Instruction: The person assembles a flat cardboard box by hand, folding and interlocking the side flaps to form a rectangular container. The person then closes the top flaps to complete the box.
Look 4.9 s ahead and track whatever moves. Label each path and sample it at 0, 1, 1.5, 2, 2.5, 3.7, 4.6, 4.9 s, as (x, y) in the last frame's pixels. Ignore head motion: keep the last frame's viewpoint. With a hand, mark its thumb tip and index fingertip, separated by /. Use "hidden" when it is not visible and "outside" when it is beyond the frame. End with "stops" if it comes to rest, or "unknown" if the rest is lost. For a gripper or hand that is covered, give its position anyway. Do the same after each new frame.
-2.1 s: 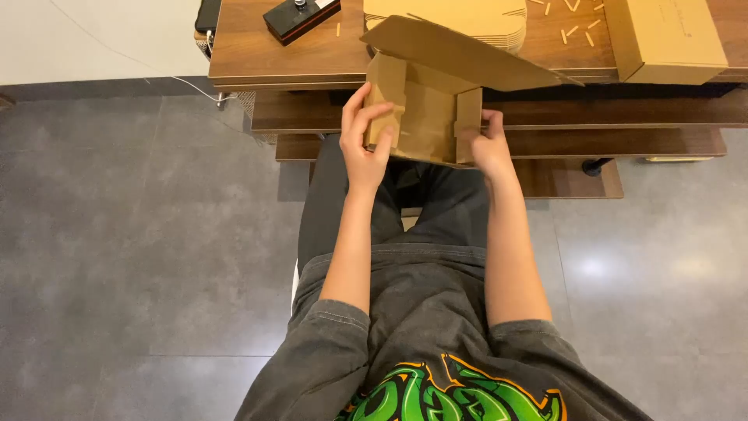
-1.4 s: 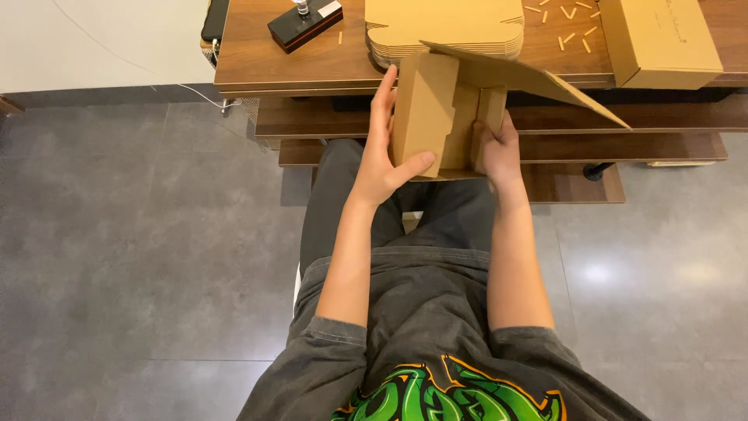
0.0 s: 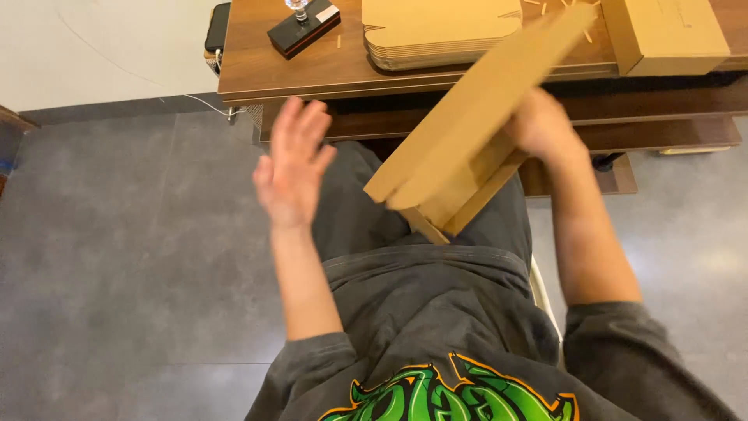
brown cardboard mailer box: (467, 140) (455, 151) (448, 171) (449, 189) (451, 169) (441, 202) (456, 105) (481, 23)
left hand: (263, 159)/(296, 98) (409, 131)/(378, 108) (371, 159)/(376, 165) (327, 157)/(335, 148) (317, 130)/(254, 86) (459, 172)/(438, 164) (460, 62)/(427, 41) (396, 95)/(364, 57)
right hand: (499, 115)/(507, 102) (526, 96)/(494, 73) (528, 105)/(498, 94) (535, 110)/(493, 107) (532, 99)/(500, 91) (498, 172)/(486, 132) unknown

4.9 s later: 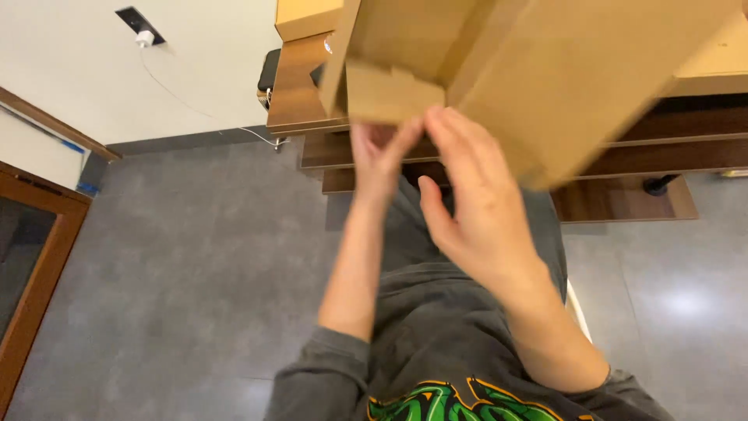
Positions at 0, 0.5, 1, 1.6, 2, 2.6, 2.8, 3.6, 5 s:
brown cardboard mailer box: (491, 58) (492, 113) (485, 112) (490, 120) (503, 123) (497, 122) (489, 124) (503, 139) (517, 129)
left hand: (418, 122)/(390, 90) (424, 188)/(408, 153) (346, 183)/(387, 145) (345, 177)/(377, 148) (352, 171)/(385, 146) (345, 175)/(378, 148) (333, 174)/(367, 146) (346, 172)/(389, 155) (369, 168)/(403, 157)
right hand: (431, 176)/(428, 121) (446, 177)/(413, 164) (442, 186)/(411, 177) (417, 193)/(410, 172) (428, 185)/(423, 180) (415, 187)/(406, 175) (403, 197)/(395, 174) (402, 204)/(396, 201) (405, 194)/(416, 174)

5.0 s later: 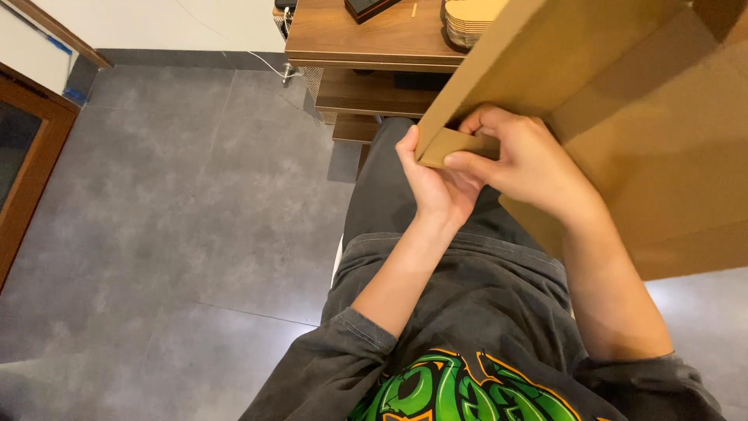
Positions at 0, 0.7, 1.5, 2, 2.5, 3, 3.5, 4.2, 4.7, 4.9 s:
brown cardboard mailer box: (602, 105) (558, 94) (577, 98) (589, 87) (548, 93) (591, 97) (581, 101) (573, 103) (554, 102) (558, 132)
left hand: (412, 124)/(451, 118) (376, 115)/(419, 100) (384, 134)/(423, 112) (433, 137)/(470, 87) (572, 213)/(586, 158) (583, 240)/(610, 196) (563, 204)/(561, 154) (575, 192)/(562, 102) (553, 177)/(534, 94) (539, 184)/(529, 97)
right hand: (450, 161)/(465, 140) (460, 149)/(449, 144) (464, 155)/(450, 141) (486, 135)/(487, 129) (659, 150)/(597, 102) (686, 194)/(632, 134) (638, 151)/(607, 102) (629, 152)/(580, 97) (576, 154)/(551, 114) (554, 171)/(534, 174)

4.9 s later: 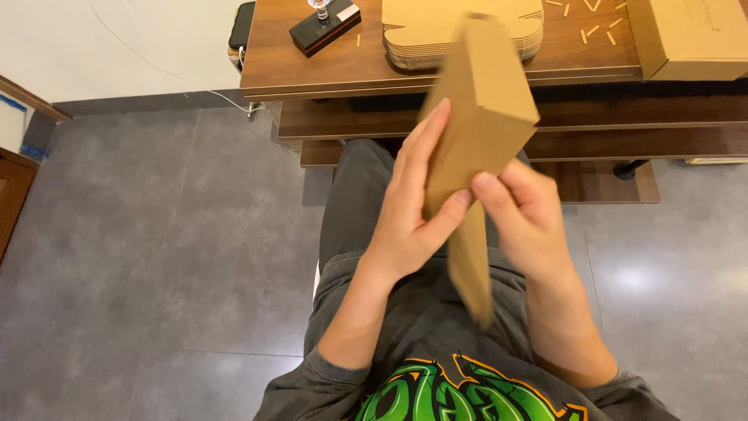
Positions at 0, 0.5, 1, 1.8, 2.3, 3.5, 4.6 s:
brown cardboard mailer box: (479, 140) (478, 201) (486, 214) (492, 211) (500, 212) (515, 225) (516, 233)
left hand: (468, 189)/(445, 113) (452, 196)/(442, 128) (460, 202)/(462, 141) (434, 180)/(439, 166) (437, 193)/(448, 167) (441, 199)/(450, 168) (445, 194)/(452, 143)
right hand: (483, 175)/(469, 179) (487, 170)/(520, 112) (487, 175)/(461, 122) (466, 146)/(452, 104) (463, 141)/(451, 105) (461, 160)/(448, 130) (457, 156)/(444, 123)

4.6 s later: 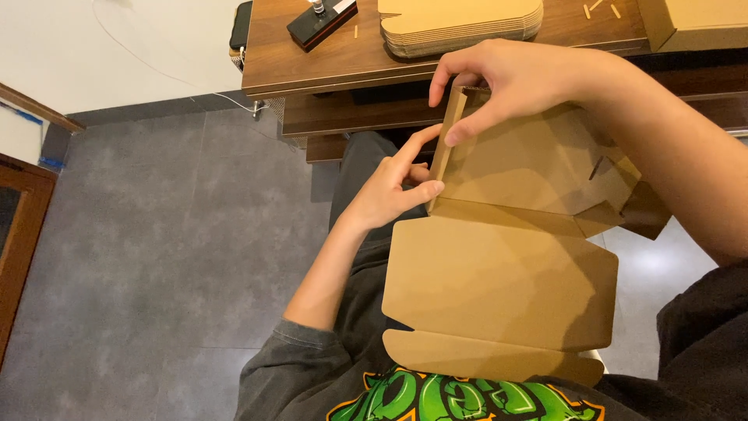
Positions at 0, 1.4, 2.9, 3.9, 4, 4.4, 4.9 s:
brown cardboard mailer box: (514, 216) (509, 165) (446, 157) (441, 114) (464, 110) (479, 138) (473, 153)
left hand: (441, 181)/(447, 129) (432, 155)/(428, 98) (380, 175)/(359, 145) (400, 191)/(370, 162) (382, 193)/(361, 159) (368, 146)/(339, 110) (391, 158)/(389, 137)
right hand: (450, 141)/(436, 109) (435, 109)/(429, 56) (469, 66)/(481, 10) (512, 182)/(517, 172) (538, 186)/(541, 175) (579, 205)/(586, 198) (508, 148)/(510, 116)

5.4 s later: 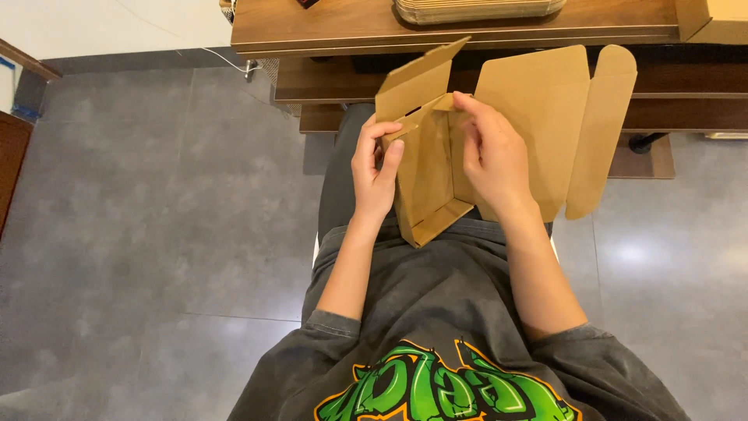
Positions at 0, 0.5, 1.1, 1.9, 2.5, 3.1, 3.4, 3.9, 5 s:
brown cardboard mailer box: (473, 146) (467, 149) (470, 150) (475, 151) (487, 152) (487, 156) (485, 157) stops
left hand: (396, 140)/(396, 129) (417, 146)/(371, 94) (421, 141)/(398, 102) (415, 140)/(416, 107) (421, 139)/(423, 100) (437, 182)/(426, 88) (441, 191)/(436, 89) (442, 201)/(446, 96) (434, 200)/(455, 123)
right hand: (477, 130)/(457, 96) (475, 120)/(463, 92) (412, 194)/(446, 87) (417, 181)/(422, 138) (419, 176)/(426, 131) (430, 188)/(442, 133) (439, 197)/(445, 142) (444, 202)/(446, 149) (460, 160)/(454, 156)

